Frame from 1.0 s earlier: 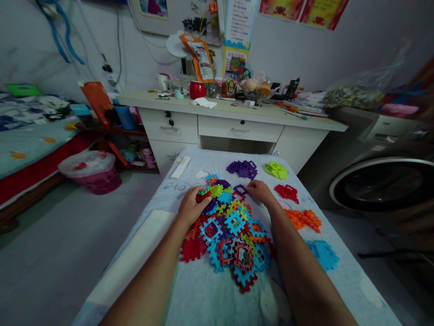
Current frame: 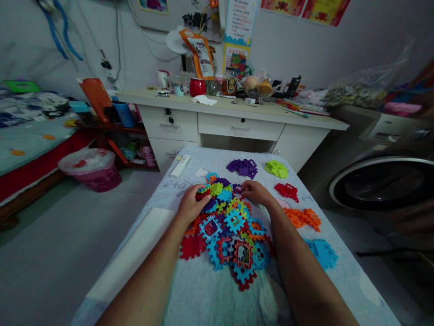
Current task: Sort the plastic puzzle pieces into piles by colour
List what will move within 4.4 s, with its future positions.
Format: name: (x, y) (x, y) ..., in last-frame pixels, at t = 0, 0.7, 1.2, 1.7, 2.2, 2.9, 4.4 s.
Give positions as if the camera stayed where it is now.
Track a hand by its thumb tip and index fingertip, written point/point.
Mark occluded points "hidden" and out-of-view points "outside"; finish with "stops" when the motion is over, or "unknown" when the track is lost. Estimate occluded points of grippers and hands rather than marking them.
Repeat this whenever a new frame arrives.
purple frame puzzle piece: (238, 188) (241, 180) (245, 162) hidden hidden hidden hidden
purple puzzle piece: (223, 183) (223, 183) (223, 183) (223, 183) (224, 182) (252, 166) hidden
right hand: (244, 194)/(241, 191) (248, 186)/(242, 185) (249, 165)/(245, 163) (233, 181)/(229, 176) (230, 188)/(227, 185) (251, 172)/(252, 171) (236, 179)/(233, 181)

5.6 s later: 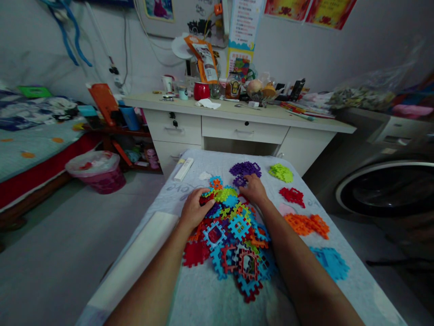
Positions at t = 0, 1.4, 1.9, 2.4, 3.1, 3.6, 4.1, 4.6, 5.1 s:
lime green puzzle piece: hidden hidden hidden (241, 187) (243, 188) (268, 176) (284, 174) (284, 173) hidden
right hand: (241, 187)/(242, 179) (240, 197)/(229, 191) (240, 196)/(234, 195) (248, 185)/(245, 184) (239, 194)/(246, 184) (265, 180)/(269, 176) (287, 175)/(290, 175) (291, 177)/(290, 173) (244, 194)/(242, 192)

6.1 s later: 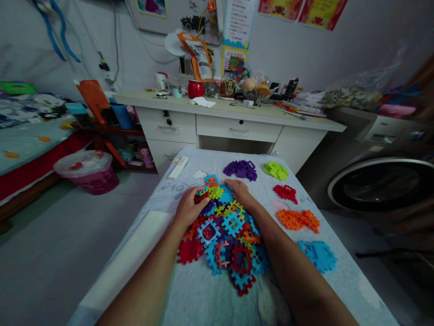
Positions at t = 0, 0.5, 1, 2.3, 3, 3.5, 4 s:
light blue puzzle piece: (225, 187) (228, 188) (230, 187) (234, 190) (277, 165) stops
right hand: (234, 194)/(224, 183) (236, 194)/(230, 187) (235, 193)/(230, 180) (238, 198)/(235, 184) (276, 169)/(280, 168) (280, 169)/(279, 167) (274, 171)/(272, 166)

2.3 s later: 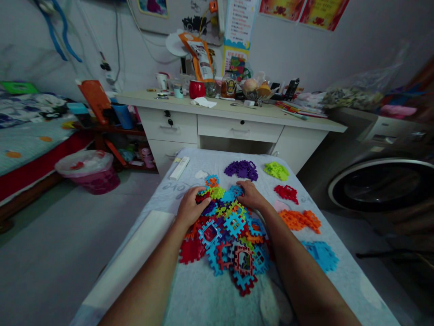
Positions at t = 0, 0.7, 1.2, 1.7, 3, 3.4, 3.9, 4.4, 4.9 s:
light blue puzzle piece: (236, 190) (278, 165) stops
solid light blue puzzle piece: (228, 197) (228, 197) (228, 197) (228, 197) (228, 197) (228, 197) (228, 197) (227, 198) (245, 186)
right hand: (239, 198)/(236, 184) (278, 169)/(281, 168) (281, 170)/(280, 167) (275, 171)/(273, 166) (285, 197)/(283, 186) (283, 194)/(282, 186) (247, 205)/(242, 200) (232, 197)/(229, 190) (250, 188)/(248, 185)

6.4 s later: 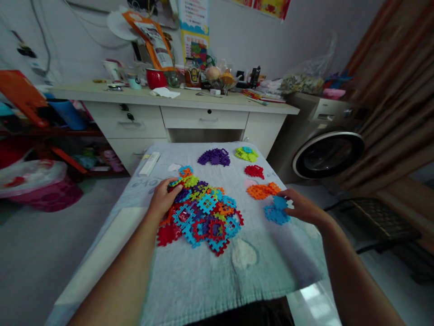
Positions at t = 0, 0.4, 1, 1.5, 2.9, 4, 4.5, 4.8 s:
light blue puzzle piece: (247, 149) (247, 149) (247, 149) (245, 149) (288, 207) hidden hidden hidden
right hand: (285, 209)/(276, 197) (294, 211)/(285, 198) (254, 162)/(251, 159) (248, 154)/(244, 144) (286, 214)/(275, 199) (224, 192)/(222, 189) stops

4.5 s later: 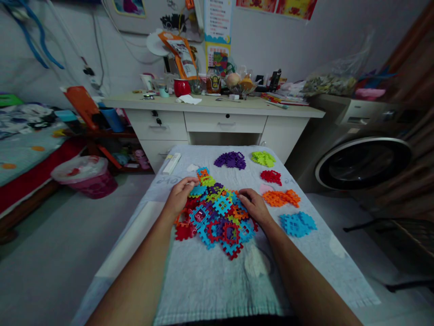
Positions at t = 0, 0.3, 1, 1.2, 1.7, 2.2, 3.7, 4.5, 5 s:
blue and orange puzzle piece: (203, 172) (203, 172) (205, 170) (205, 172) (205, 183) (200, 192) stops
left hand: (195, 182)/(198, 181) (198, 179)/(201, 177) (211, 172)/(208, 168) (210, 177)/(209, 171) (207, 185)/(210, 180) (200, 196)/(202, 189) (196, 192)/(196, 186) (196, 193)/(195, 186) (196, 193)/(195, 189)
right hand: (240, 196)/(237, 194) (239, 197)/(236, 195) (239, 197)/(236, 195) (238, 197)/(236, 195) (238, 198)/(237, 195) (238, 198)/(237, 196) (242, 208)/(240, 194) (241, 201)/(238, 199) (209, 187)/(207, 184)

